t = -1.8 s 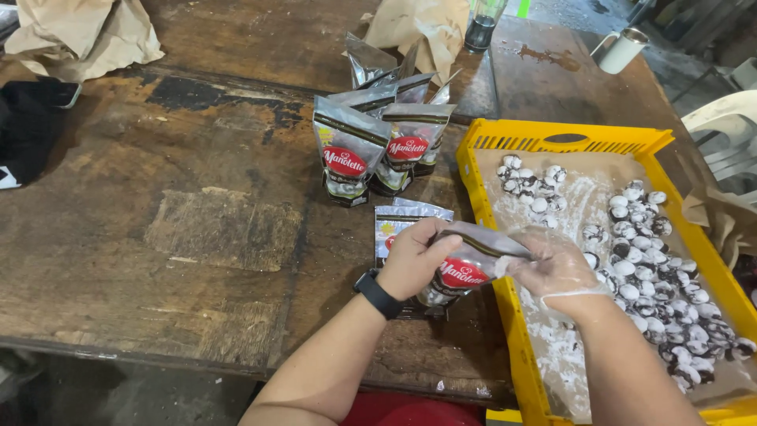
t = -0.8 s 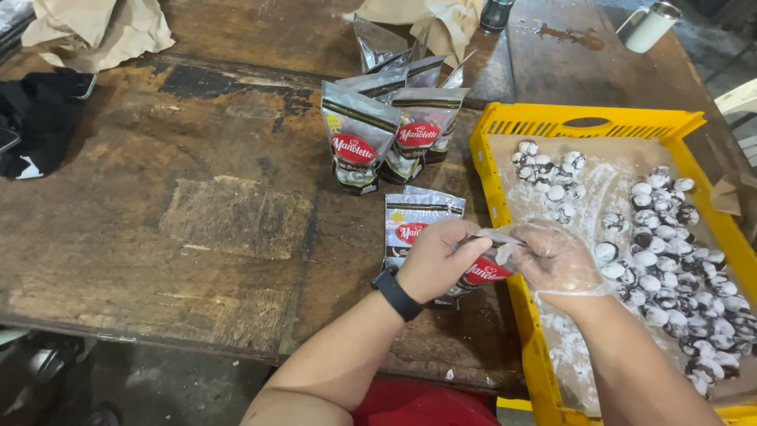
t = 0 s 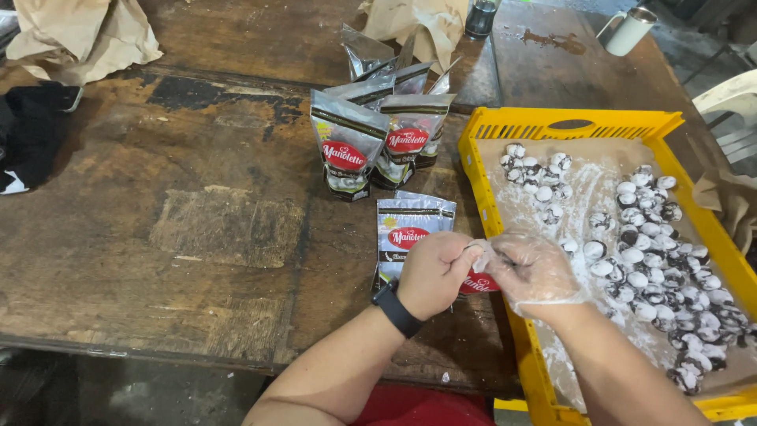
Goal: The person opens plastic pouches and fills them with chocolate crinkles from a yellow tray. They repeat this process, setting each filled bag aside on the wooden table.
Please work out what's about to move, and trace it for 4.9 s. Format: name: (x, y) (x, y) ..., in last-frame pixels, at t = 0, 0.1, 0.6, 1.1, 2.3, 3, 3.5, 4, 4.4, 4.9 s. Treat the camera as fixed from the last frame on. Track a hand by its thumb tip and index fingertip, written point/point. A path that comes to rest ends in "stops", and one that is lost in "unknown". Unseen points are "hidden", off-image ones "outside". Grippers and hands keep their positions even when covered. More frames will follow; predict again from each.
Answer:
filled Manolette pouch: (475, 275) (477, 276) (450, 256) (384, 202) (305, 153) stops
silver Manolette pouch: (408, 234) (408, 234) (408, 234) (408, 234) (408, 234) (494, 231) (576, 241) (615, 142) (476, 228) (498, 212)
left hand: (477, 250)/(475, 253) (477, 250)/(474, 258) (435, 215)/(440, 221) (343, 156)/(355, 156) (402, 222)/(385, 182) (425, 224)/(430, 210) (481, 238)/(485, 223) (428, 200)/(430, 190) (447, 304)/(436, 293) (455, 242)/(459, 244)
right hand: (491, 262)/(492, 254) (487, 261)/(487, 255) (497, 253)/(492, 249) (507, 223)/(507, 225) (506, 245)/(517, 226) (491, 247)/(496, 221) (499, 234)/(505, 218) (522, 215)/(537, 185) (520, 220)/(525, 198) (483, 243)/(474, 239)

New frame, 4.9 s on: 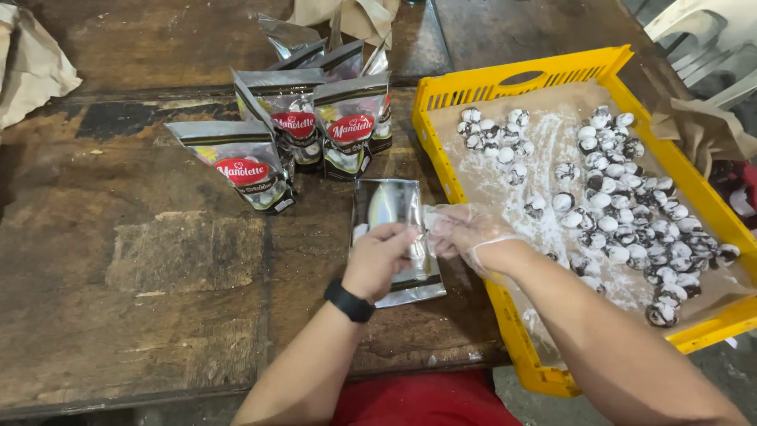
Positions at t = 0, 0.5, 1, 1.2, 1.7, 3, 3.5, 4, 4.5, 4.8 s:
silver Manolette pouch: (394, 225) (362, 230) (373, 223) (377, 226) (372, 234) (373, 257) (383, 282) (372, 283) (370, 273) (384, 279)
left hand: (409, 231)/(414, 231) (421, 243)/(422, 244) (414, 237)/(423, 245) (416, 241)/(427, 237) (408, 241)/(420, 248) (398, 286)/(404, 284) (388, 309)/(395, 301) (395, 309)/(386, 310) (399, 298)/(397, 296) (414, 294)/(419, 298)
right hand: (437, 227)/(429, 224) (432, 228)/(433, 240) (442, 230)/(438, 239) (441, 231)/(439, 236) (431, 232)/(429, 248) (401, 272)/(405, 289) (408, 289)/(398, 304) (410, 303)/(404, 301) (427, 284)/(403, 286) (440, 284)/(420, 296)

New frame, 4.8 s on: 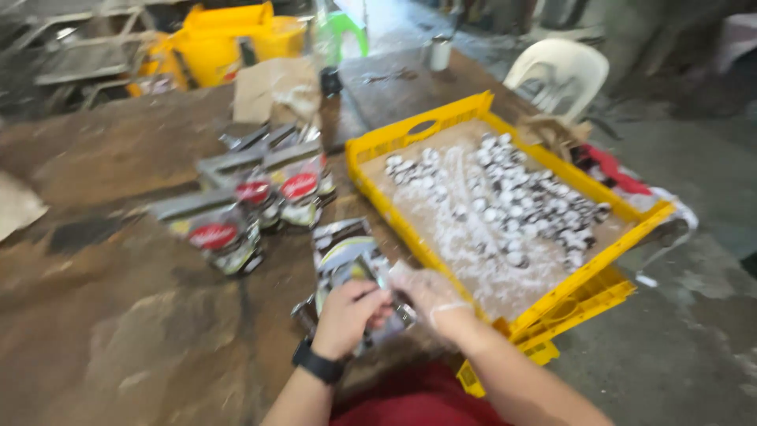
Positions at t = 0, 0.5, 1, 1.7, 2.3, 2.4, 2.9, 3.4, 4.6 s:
silver Manolette pouch: (355, 296) (346, 266) (352, 282) (356, 295) (354, 291) (355, 291) (314, 273) (317, 262) (308, 252)
left hand: (381, 294)/(387, 298) (361, 274)/(368, 269) (337, 262)/(345, 254) (353, 272)/(359, 273) (356, 271)/(364, 269) (357, 271)/(364, 270) (360, 266)/(355, 261) (372, 268)/(361, 261) (351, 258)/(343, 268)
right hand: (398, 277)/(387, 296) (373, 260)/(369, 262) (347, 257)/(348, 252) (357, 257)/(350, 255) (364, 249)/(363, 257) (365, 248)/(364, 256) (366, 264)/(360, 270) (363, 248)/(362, 255) (362, 254)/(345, 223)

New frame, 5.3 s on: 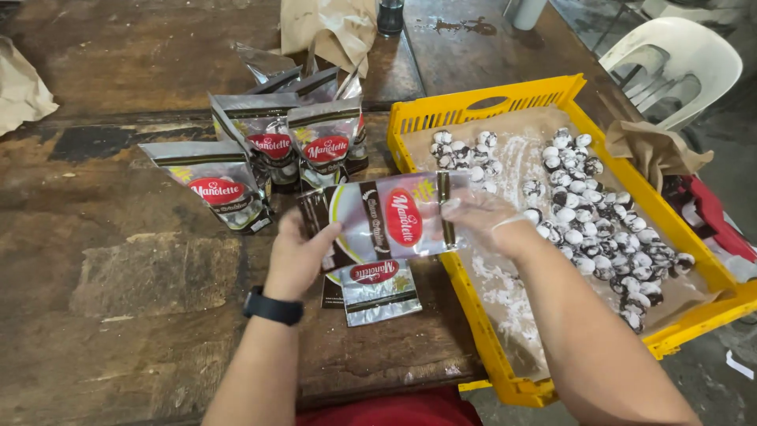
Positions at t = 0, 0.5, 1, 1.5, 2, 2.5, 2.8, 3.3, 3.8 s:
silver Manolette pouch: (381, 219) (388, 215) (385, 201) (386, 210) (380, 213) (378, 215) (375, 217) (412, 225) (423, 249)
left hand: (332, 224)/(303, 198) (336, 231)/(318, 246) (318, 221)/(314, 217) (321, 224)/(313, 232) (324, 227)/(307, 242) (305, 220)/(301, 220) (296, 225)/(301, 228) (291, 220)/(283, 217) (409, 233)/(401, 235)
right hand: (445, 213)/(433, 211) (454, 199)/(460, 193) (461, 194)/(455, 190) (462, 198)/(453, 195) (459, 206)/(452, 202) (453, 209)/(447, 209) (454, 205)/(445, 203) (462, 239)/(447, 219) (447, 291)/(430, 260)

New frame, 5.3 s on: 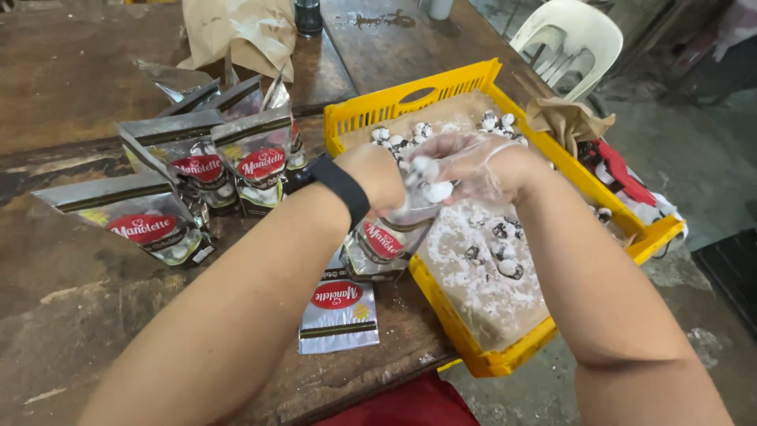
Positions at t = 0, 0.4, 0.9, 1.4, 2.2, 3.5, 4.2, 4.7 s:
silver Manolette pouch: (384, 237) (389, 225) (374, 227) (390, 224) (394, 225) (394, 231) (396, 237) (394, 239)
left hand: (389, 201)/(379, 202) (391, 183)/(386, 197) (372, 179)/(371, 174) (377, 193)/(372, 186) (393, 182)/(383, 185) (396, 207)/(389, 207) (388, 210)/(386, 207) (401, 201)/(391, 201)
right hand: (431, 175)/(414, 161) (414, 150)/(414, 139) (480, 266)/(467, 250) (437, 172)/(435, 143) (511, 270)/(503, 245) (488, 235)/(483, 211) (520, 233)/(536, 218) (525, 250)/(511, 228)

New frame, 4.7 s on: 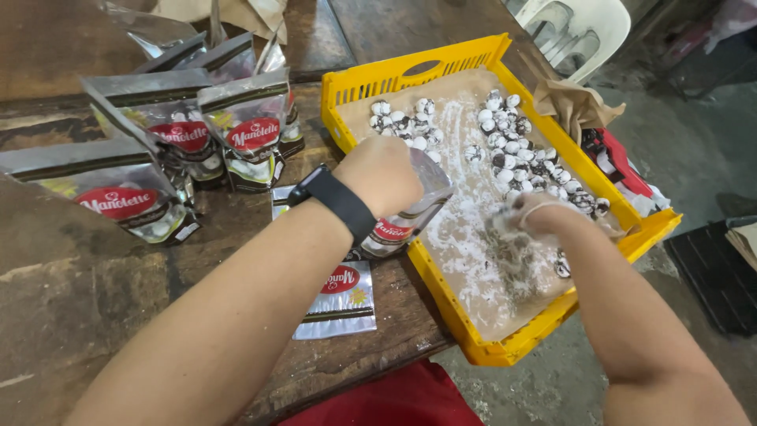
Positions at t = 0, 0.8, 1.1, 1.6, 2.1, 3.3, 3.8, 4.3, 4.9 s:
silver Manolette pouch: (400, 219) (375, 215) (306, 264) (290, 363) (260, 372) (256, 292) (223, 328) (226, 335) (236, 338)
yellow plastic tray: (483, 186) (483, 186) (488, 201) (464, 219) (415, 231) stops
left hand: (408, 181)/(397, 181) (366, 186)/(365, 175) (290, 240)/(310, 212) (269, 349)/(295, 302) (244, 383)/(245, 293) (276, 320)/(269, 282) (187, 316)/(194, 302) (180, 321)/(191, 304) (199, 322)/(200, 307)
right hand: (523, 234)/(509, 212) (549, 255)/(553, 268) (565, 274)/(569, 286) (504, 301)/(511, 301) (317, 353)/(306, 315) (289, 279)/(261, 239) (284, 302)/(306, 285) (282, 310)/(307, 293) (273, 312)/(290, 291)

